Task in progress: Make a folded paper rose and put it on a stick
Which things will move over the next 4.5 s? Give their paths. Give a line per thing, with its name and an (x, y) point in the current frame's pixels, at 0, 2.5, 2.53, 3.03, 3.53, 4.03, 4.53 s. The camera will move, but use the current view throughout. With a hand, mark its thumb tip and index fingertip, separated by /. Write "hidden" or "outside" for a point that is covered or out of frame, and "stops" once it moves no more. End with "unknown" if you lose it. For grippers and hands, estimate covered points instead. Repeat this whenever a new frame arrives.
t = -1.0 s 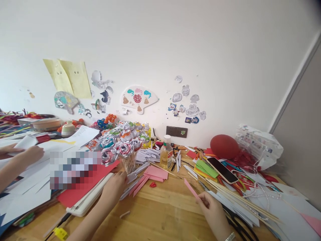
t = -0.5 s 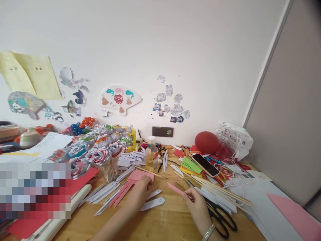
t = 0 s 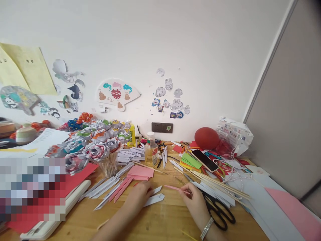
pink folded paper strip: (174, 189) hidden hidden (176, 194) (178, 190) (181, 187) (183, 185)
bunch of short white folded paper strips: (128, 155) (137, 150) (137, 149) (138, 137) (140, 149) (144, 167) (176, 188)
left hand: (153, 190)/(151, 195) (143, 152)/(143, 148) (143, 151)/(142, 148) (142, 140)/(141, 138) unknown

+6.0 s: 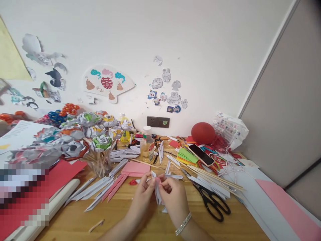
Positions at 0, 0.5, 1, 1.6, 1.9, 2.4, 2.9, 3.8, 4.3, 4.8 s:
pink folded paper strip: (159, 183) (148, 181) (148, 183) (150, 187) (150, 186) (152, 192) (152, 191) hidden hidden (150, 191)
bunch of long white folded paper strips: (96, 187) (96, 187) (96, 187) (96, 187) (96, 187) (96, 187) (96, 187) (96, 187) (97, 200) (150, 161)
left hand: (157, 177)/(156, 176) (148, 173)/(152, 177) (148, 172)/(154, 178) (154, 175)/(155, 180) (152, 174)/(154, 180) (156, 177)/(154, 185) (155, 177)/(156, 183) unknown
right hand: (159, 181)/(160, 191) (155, 187)/(153, 193) (152, 190)/(146, 181) (151, 190)/(146, 181) (152, 187)/(148, 182) (154, 186)/(149, 186) (155, 185)/(150, 187) (103, 187)/(101, 189) (107, 189)/(105, 190) (152, 164)/(151, 165)

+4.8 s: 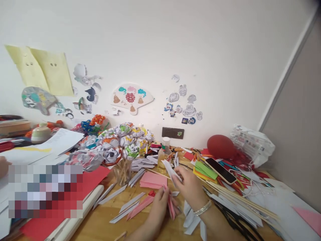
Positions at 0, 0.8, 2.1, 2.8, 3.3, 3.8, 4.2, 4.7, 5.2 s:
pink folded paper strip: (171, 204) (174, 205) (180, 206) (176, 199) (173, 199) (166, 198) (165, 187) (179, 207) (181, 211)
bunch of long white folded paper strips: (172, 171) (198, 182) (197, 190) (197, 190) (197, 190) hidden hidden hidden hidden
left hand: (172, 184)/(176, 192) (178, 187)/(174, 197) (182, 194)/(177, 202) (181, 191)/(179, 203) (175, 186)/(173, 199) (169, 179)/(167, 190) (171, 181)/(167, 194) (183, 196)/(185, 205) (185, 199)/(189, 204)
right hand: (174, 175)/(172, 176) (203, 184)/(199, 185) (186, 200)/(180, 199) (182, 203)/(174, 198) (177, 208)/(170, 199) (188, 209)/(184, 210) (190, 200)/(190, 204) (183, 196)/(186, 201) (184, 195)/(186, 204)

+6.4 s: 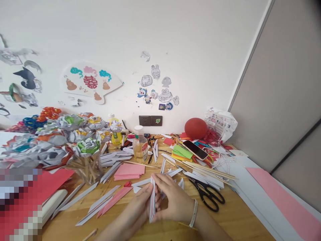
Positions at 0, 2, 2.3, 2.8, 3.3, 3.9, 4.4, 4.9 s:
pink folded paper strip: (152, 199) (132, 178) (137, 187) (134, 177) (125, 170) (116, 166) (115, 165) (131, 173)
narrow white folded paper strip: (142, 183) (142, 183) (147, 195) (139, 190) (115, 186) (108, 184) (115, 178) (139, 182)
pink folded paper strip: (115, 200) (115, 200) (115, 200) (115, 200) (115, 200) (118, 205) (147, 184) (148, 173)
pink folded paper strip: (112, 200) (112, 200) (112, 200) (112, 200) (112, 200) (114, 208) (146, 186) (148, 187)
left hand: (155, 184)/(157, 193) (138, 184)/(136, 188) (144, 198)/(145, 197) (147, 181)/(144, 184) (135, 168)/(132, 178) (123, 161)/(119, 171) (125, 160)/(122, 171) (141, 169)/(138, 179)
right hand: (150, 225)/(151, 175) (157, 190)/(151, 179) (158, 188)/(154, 185) (151, 189)/(146, 186) (137, 176)/(132, 178) (132, 197)/(128, 200) (160, 181)/(153, 186) (157, 176)/(156, 175)

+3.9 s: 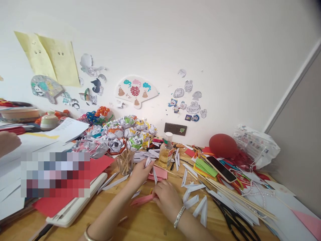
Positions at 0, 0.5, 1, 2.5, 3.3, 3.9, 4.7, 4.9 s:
pink folded paper strip: (148, 163) (148, 162) (161, 172) (152, 166) (166, 179) (162, 174) (167, 179) (166, 179)
narrow white folded paper strip: (155, 175) (160, 172) (180, 182) (167, 173) (184, 194) (181, 186) hidden hidden
wide white folded paper strip: (171, 203) (171, 203) (171, 203) (167, 197) (177, 195) (174, 188) hidden hidden
pink folded paper strip: (144, 199) (171, 188) (177, 177) (164, 173) (176, 193) (173, 186) (179, 193) (179, 194)
pink folded paper strip: (141, 201) (171, 190) (188, 191) stops
white folded paper strip: (195, 188) (195, 188) (195, 188) (195, 188) (195, 188) (193, 184) (179, 190) (180, 194)
left hand: (154, 160)/(150, 168) (157, 159)/(152, 169) (171, 171)/(165, 180) (161, 163)/(155, 173) (176, 178)/(170, 189) (172, 173)/(165, 183) (178, 179)/(171, 190) (177, 179)/(170, 189)
right hand: (155, 196)/(153, 197) (182, 189)/(176, 192) (184, 183)/(181, 181) (170, 200)/(168, 202) (179, 189)/(173, 186) (199, 184)/(194, 186) (180, 188)/(177, 188) (180, 189)/(177, 189)

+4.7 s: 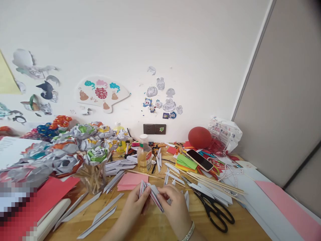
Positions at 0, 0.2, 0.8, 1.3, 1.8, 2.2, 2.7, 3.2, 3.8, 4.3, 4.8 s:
pink folded paper strip: (142, 189) (142, 189) (135, 183) (133, 184) (131, 184) (132, 185) (133, 186) (135, 188) (142, 195) stops
pink folded paper strip: (155, 200) (155, 202) (148, 195) (146, 199) (148, 195) (149, 194) (148, 198) hidden hidden hidden hidden
white folded paper strip: (157, 196) (157, 201) (150, 194) (147, 199) (149, 195) (150, 194) (149, 199) (149, 204) (151, 194) (142, 197) (144, 197)
left hand: (153, 186)/(149, 199) (153, 185)/(148, 198) (144, 178)/(141, 198) (144, 177)/(141, 183) (143, 178)/(144, 178) (144, 179)/(143, 176) (146, 181)/(145, 179) (149, 184)/(143, 187) (146, 185)/(151, 194) (139, 192)/(150, 202) (138, 185)/(150, 189)
right hand: (159, 193)/(155, 195) (159, 195)/(155, 196) (153, 204)/(145, 189) (149, 206)/(139, 198) (151, 210)/(149, 187) (153, 210)/(149, 189) (152, 212)/(147, 193) (149, 202)/(144, 196) (154, 199)/(153, 191) (149, 205)/(143, 207) (148, 203)/(146, 205)

